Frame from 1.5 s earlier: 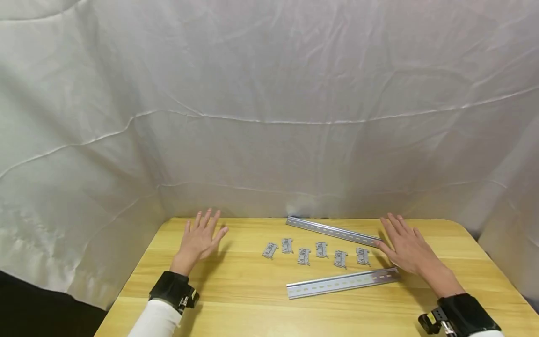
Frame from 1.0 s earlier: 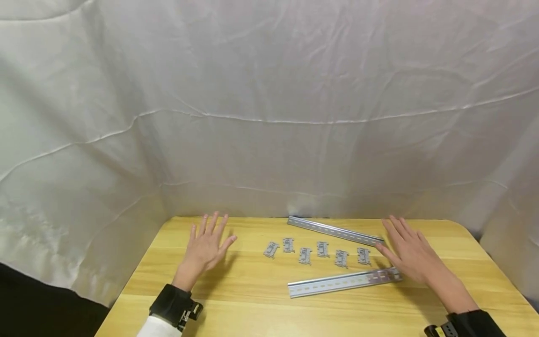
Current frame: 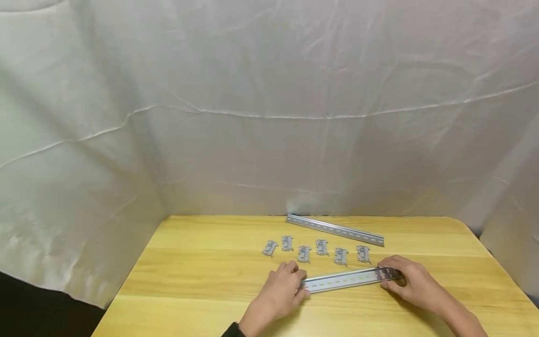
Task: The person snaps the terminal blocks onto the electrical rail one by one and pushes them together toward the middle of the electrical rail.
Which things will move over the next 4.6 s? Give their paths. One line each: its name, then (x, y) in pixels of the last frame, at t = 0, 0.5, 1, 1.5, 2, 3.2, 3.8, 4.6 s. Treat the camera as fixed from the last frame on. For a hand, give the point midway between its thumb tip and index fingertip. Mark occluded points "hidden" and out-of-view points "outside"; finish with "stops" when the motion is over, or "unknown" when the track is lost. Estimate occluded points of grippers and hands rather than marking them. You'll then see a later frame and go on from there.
slotted metal DIN rail: (345, 280) (341, 284) (319, 281) (305, 279) stops
gray terminal block: (341, 256) (341, 256) (341, 256) (341, 256) (341, 256) (360, 259) (362, 273) (362, 275)
left hand: (309, 284) (298, 289) (273, 281) (263, 277) (262, 277) stops
right hand: (380, 274) (379, 284) (361, 285) (349, 285) (346, 279) (356, 256) (362, 272) (361, 275)

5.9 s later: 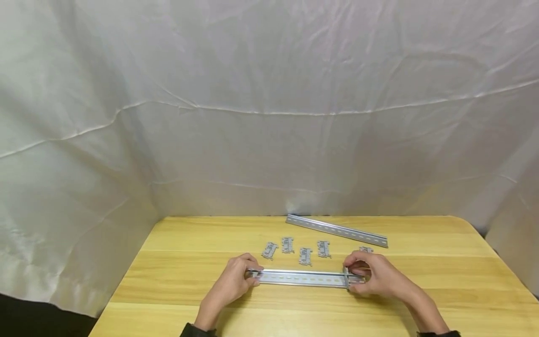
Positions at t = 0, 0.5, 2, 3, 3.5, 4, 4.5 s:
gray terminal block: (347, 278) (334, 277) (305, 276) stops
gray terminal block: (365, 251) (365, 251) (365, 251) (365, 254) (366, 253) (365, 260) (367, 273)
right hand: (348, 277) (335, 277) (305, 276) (357, 255) (360, 257) (361, 257) (367, 269)

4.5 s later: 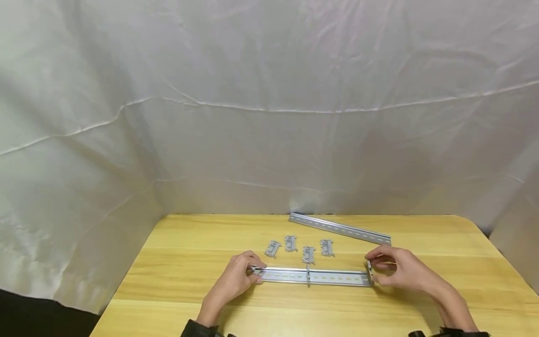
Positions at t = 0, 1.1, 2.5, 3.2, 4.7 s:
gray terminal block: (371, 272) (369, 277) (330, 274) (317, 275) (314, 275)
right hand: (370, 268) (371, 275) (332, 274) (319, 275) (323, 248)

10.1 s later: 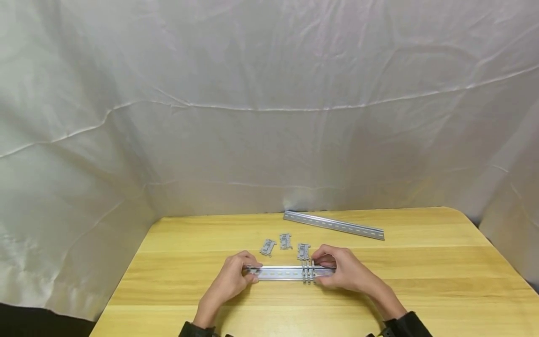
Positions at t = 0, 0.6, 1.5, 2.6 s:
slotted metal DIN rail: (304, 273) (304, 273) (304, 274) (297, 262)
gray terminal block: (304, 272) (304, 272) (304, 272) (301, 261)
gray terminal block: (308, 272) (308, 272) (308, 272) (303, 261)
gray terminal block: (313, 271) (309, 271) (309, 272) (306, 261)
left hand: (262, 273) (262, 273) (262, 272) (261, 262)
right hand: (315, 271) (311, 272) (328, 267) (336, 263)

